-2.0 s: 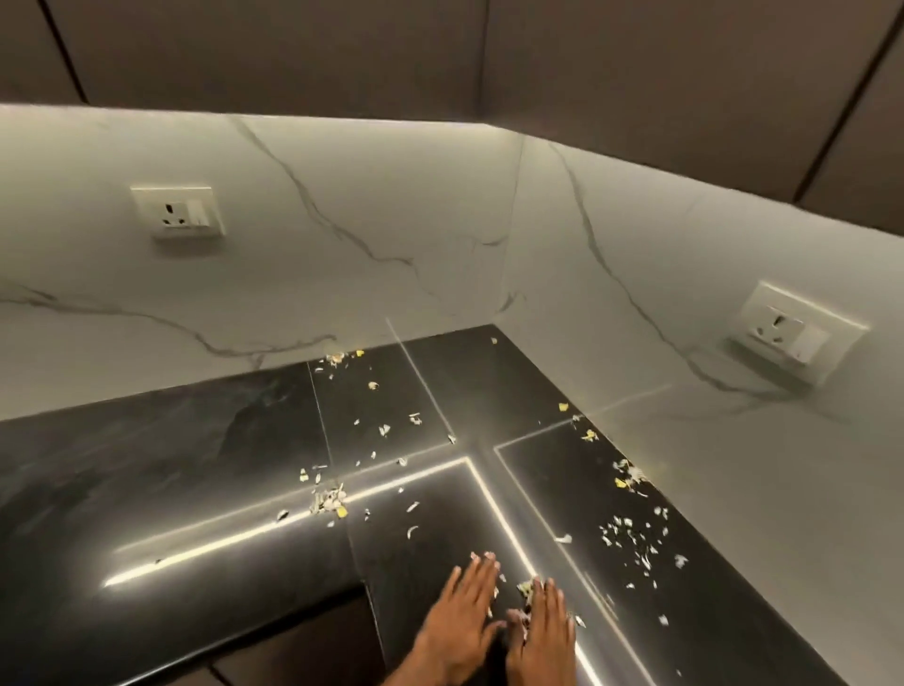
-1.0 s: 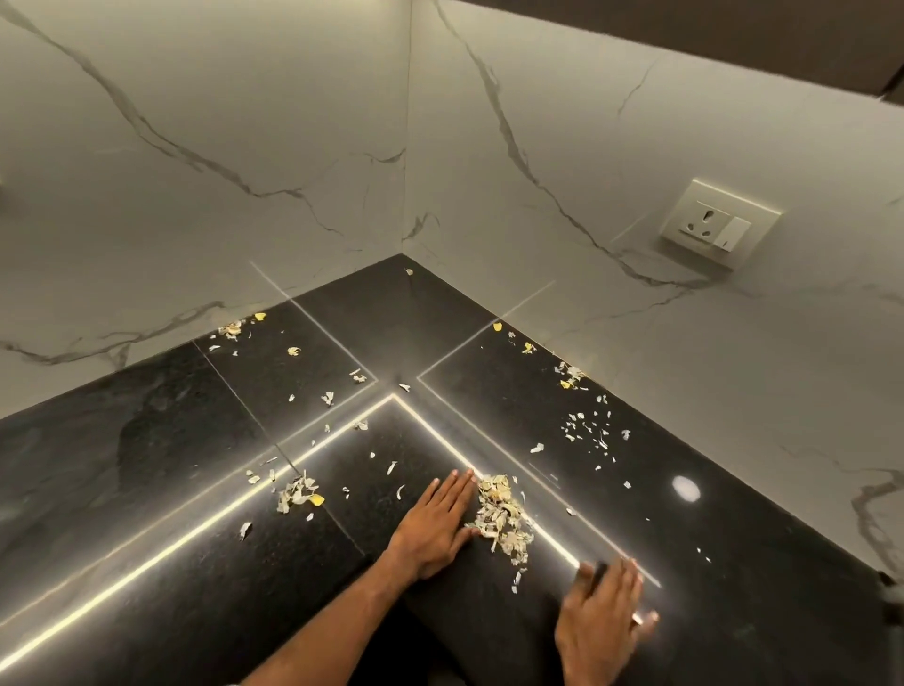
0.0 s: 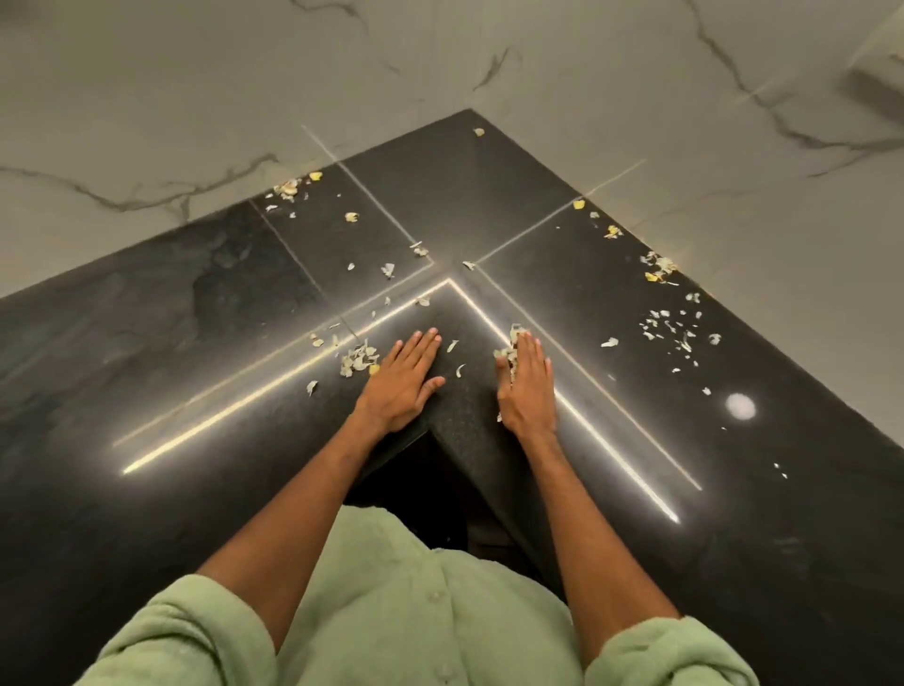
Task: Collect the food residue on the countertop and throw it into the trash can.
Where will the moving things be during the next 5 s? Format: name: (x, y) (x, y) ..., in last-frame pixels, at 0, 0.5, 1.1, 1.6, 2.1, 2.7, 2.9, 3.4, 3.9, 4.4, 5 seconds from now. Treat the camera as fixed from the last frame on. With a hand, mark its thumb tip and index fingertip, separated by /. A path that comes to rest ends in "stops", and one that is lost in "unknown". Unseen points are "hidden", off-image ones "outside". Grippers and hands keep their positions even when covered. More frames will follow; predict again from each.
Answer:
pile of white and yellow food scraps: (513, 354) (502, 378) (515, 381) (578, 383) (638, 330) (634, 304) (638, 291) (638, 291) (609, 298) (591, 308) (591, 308)
left hand: (441, 377)/(435, 337) (354, 343)/(314, 321) (535, 378)/(523, 334) (595, 396)/(572, 338) (630, 381)/(605, 322) (605, 321)/(588, 279) (600, 310)/(582, 270) (608, 309)/(586, 273) (604, 303)/(584, 270) (580, 301)/(548, 265) (580, 301)/(549, 267)
right hand: (501, 354)/(525, 335) (528, 387)/(548, 363) (569, 370)/(592, 357) (768, 409)/(806, 431) (795, 428)/(823, 432) (651, 300)/(671, 280) (656, 274)/(664, 252) (678, 292)/(661, 275) (613, 273)/(604, 259) (577, 210)/(579, 191) (626, 237)/(613, 223)

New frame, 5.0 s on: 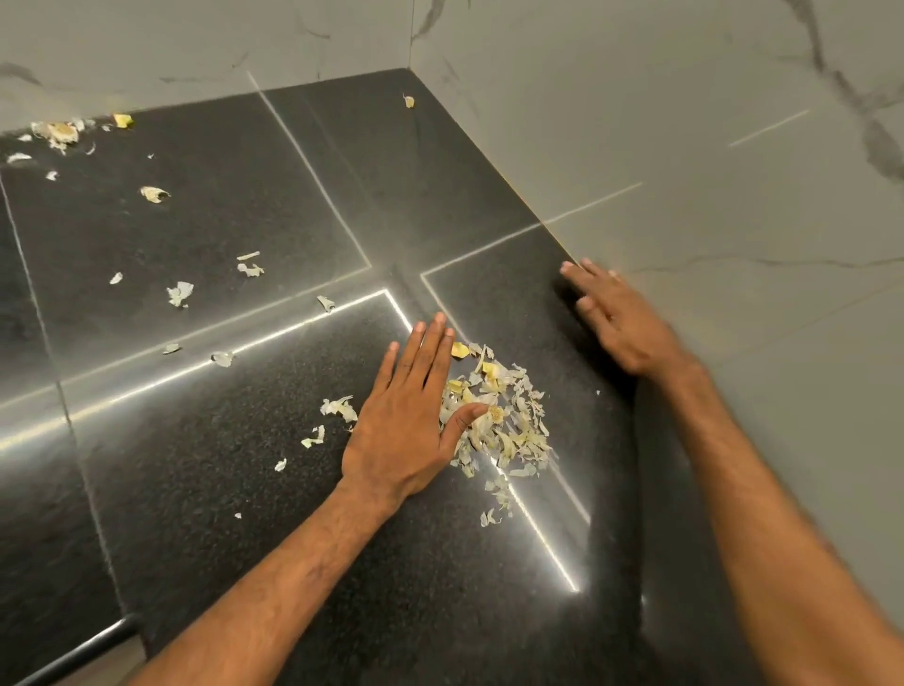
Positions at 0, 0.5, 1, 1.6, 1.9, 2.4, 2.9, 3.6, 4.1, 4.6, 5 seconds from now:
pile of white and yellow food scraps: (497, 413) (497, 413) (495, 413) (459, 452) (455, 434) (287, 357) (254, 318) (254, 318) (254, 318) (305, 356) (346, 381)
left hand: (478, 400)/(443, 329) (481, 400)/(446, 331) (480, 401)/(447, 330) (458, 389)/(434, 327) (327, 406)/(322, 333) (26, 271)/(37, 211) outside (104, 133)/(119, 87) (189, 220)/(232, 191) (202, 280)/(237, 231) (296, 293)/(325, 248)
right hand: (576, 298)/(567, 267) (632, 291)/(585, 274) (521, 363)/(511, 318) (451, 363)/(436, 333) (525, 449)/(540, 407) (287, 344)/(341, 314) (181, 342)/(283, 318) (181, 346)/(283, 318) (192, 343)/(290, 320) (333, 357)/(391, 327) (326, 287)/(359, 265)

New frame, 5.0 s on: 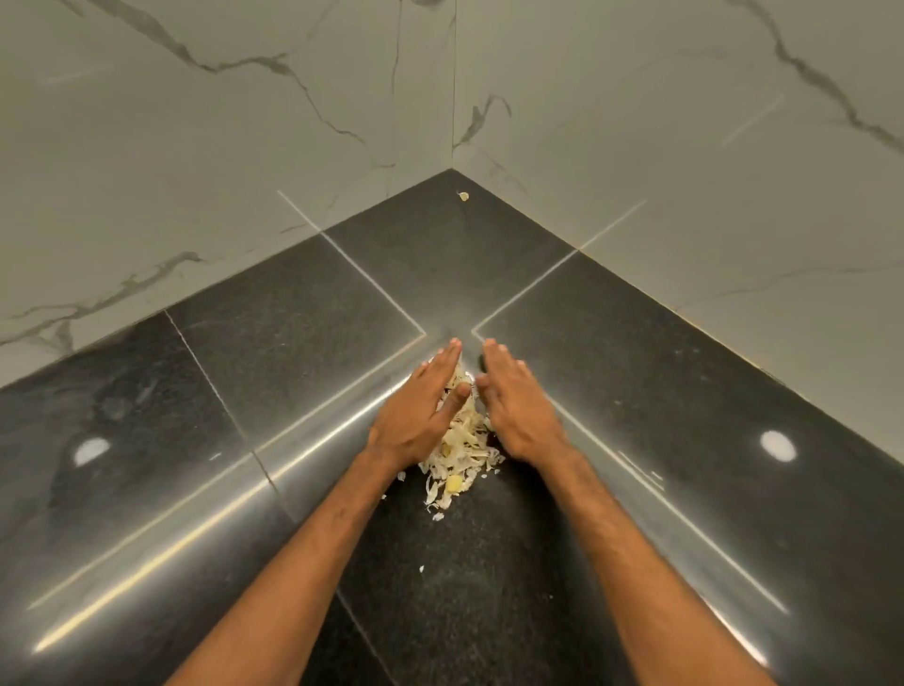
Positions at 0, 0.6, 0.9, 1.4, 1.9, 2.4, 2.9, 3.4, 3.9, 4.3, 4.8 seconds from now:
pile of white and yellow food scraps: (458, 446) (461, 475) (461, 475) (461, 475) (461, 475) (440, 461) (447, 484) (474, 483) (466, 480) (451, 488) (439, 488)
left hand: (468, 384)/(457, 339) (426, 246)/(415, 223) (447, 199)/(437, 178) (463, 171)/(463, 169) (460, 256)/(476, 251) (457, 404)/(480, 381) (422, 475)/(438, 439) (454, 484)/(465, 441) (441, 490)/(453, 449) (403, 478)/(421, 446) (374, 494)/(415, 464)
right hand: (478, 372)/(481, 345) (480, 269)/(476, 250) (461, 205)/(467, 185) (457, 185)/(451, 201) (473, 259)/(471, 285) (472, 410)/(456, 401) (506, 480)/(492, 445) (505, 469)/(510, 431) (531, 485)/(525, 450) (462, 511)/(466, 453) (417, 580)/(428, 504)

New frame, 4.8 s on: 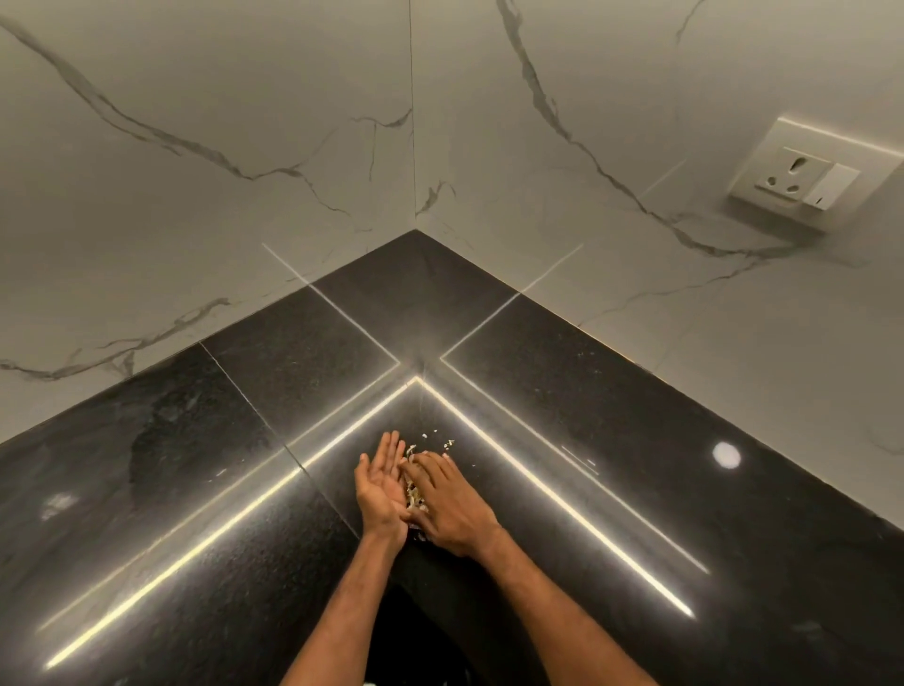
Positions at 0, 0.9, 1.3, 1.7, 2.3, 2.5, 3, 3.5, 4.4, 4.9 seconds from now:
pile of white and yellow food scraps: (417, 485) (418, 497) (421, 485) (443, 475) (447, 454) (420, 454) (413, 452) (414, 468) (361, 490) (346, 499)
left hand: (369, 454)/(396, 437) (370, 458)/(398, 443) (347, 465)/(377, 443) (345, 467)/(375, 447) (398, 439)/(438, 429) (406, 433)/(444, 429) (409, 445)/(440, 439) (411, 450)/(429, 440) (348, 452)/(346, 483) (331, 456)/(328, 489)
right hand: (401, 506)/(406, 462) (402, 511)/(409, 462) (414, 497)/(408, 482) (432, 475)/(438, 487) (447, 428)/(444, 443) (408, 434)/(401, 443) (417, 441)/(404, 422) (416, 457)/(389, 445) (425, 454)/(427, 424) (377, 481)/(370, 451)

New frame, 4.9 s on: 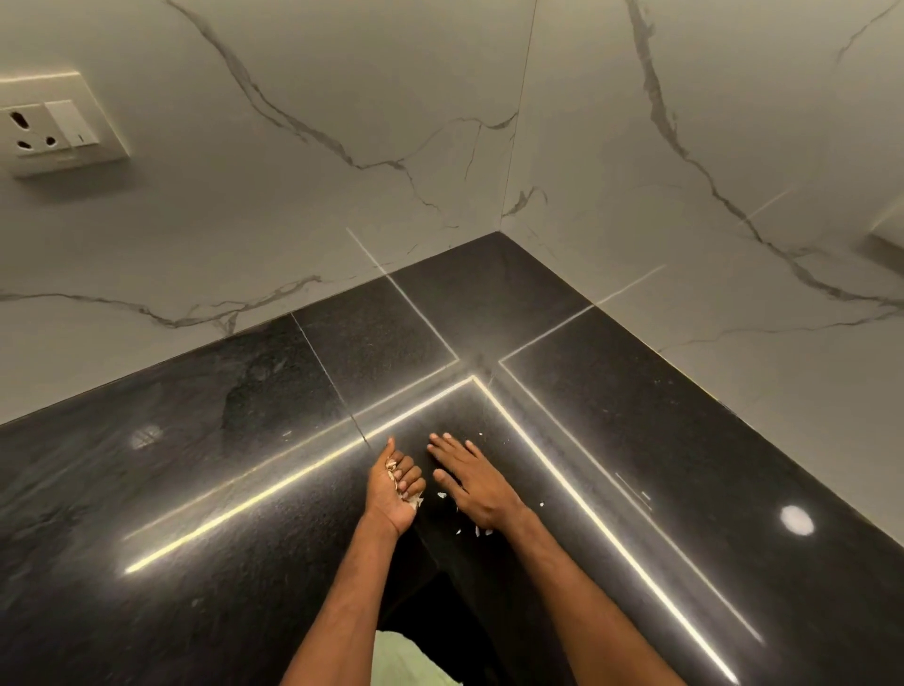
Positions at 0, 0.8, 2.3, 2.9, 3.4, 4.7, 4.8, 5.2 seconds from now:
pile of white and yellow food scraps: (401, 482) (402, 488) (431, 486) (412, 478) (434, 475) (397, 483) (402, 482) (364, 493)
left hand: (396, 439)/(392, 469) (396, 443)/(393, 474) (422, 445)/(425, 468) (412, 455)/(416, 471) (433, 438)/(444, 451) (397, 441)/(387, 468) (400, 441)/(391, 466) (358, 453)/(350, 480)
right hand: (436, 471)/(432, 441) (437, 478)/(448, 442) (449, 478)/(442, 470) (422, 506)/(401, 481) (438, 471)/(431, 469) (464, 487)/(456, 473) (481, 489)/(470, 479) (443, 488)/(444, 453)

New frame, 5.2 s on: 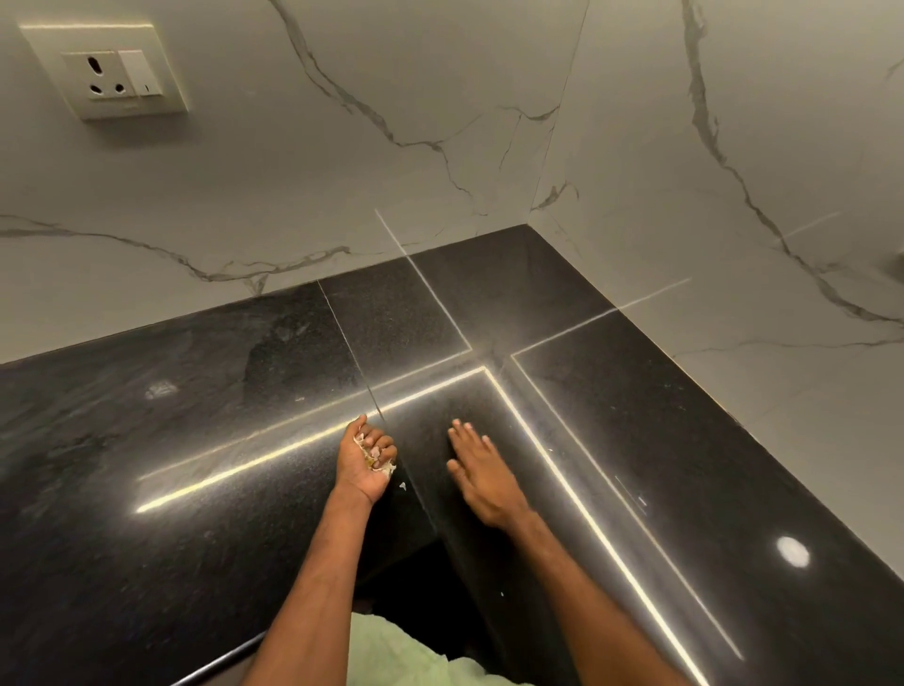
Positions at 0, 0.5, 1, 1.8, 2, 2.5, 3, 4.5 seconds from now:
pile of white and yellow food scraps: (373, 454) (363, 452) (378, 461) (395, 479) (396, 479) (407, 483) (415, 485) (380, 474)
left hand: (370, 417)/(361, 440) (360, 415)/(351, 439) (379, 421)/(369, 444) (396, 437)/(385, 460) (397, 438)/(387, 460) (408, 442)/(397, 466) (417, 443)/(406, 467) (380, 437)/(368, 460)
right hand: (448, 460)/(452, 428) (401, 482)/(416, 466) (426, 493)/(447, 435) (460, 467)/(459, 450) (460, 509)/(458, 497) (499, 530)/(486, 520) (505, 470)/(518, 465) (464, 491)/(500, 456)

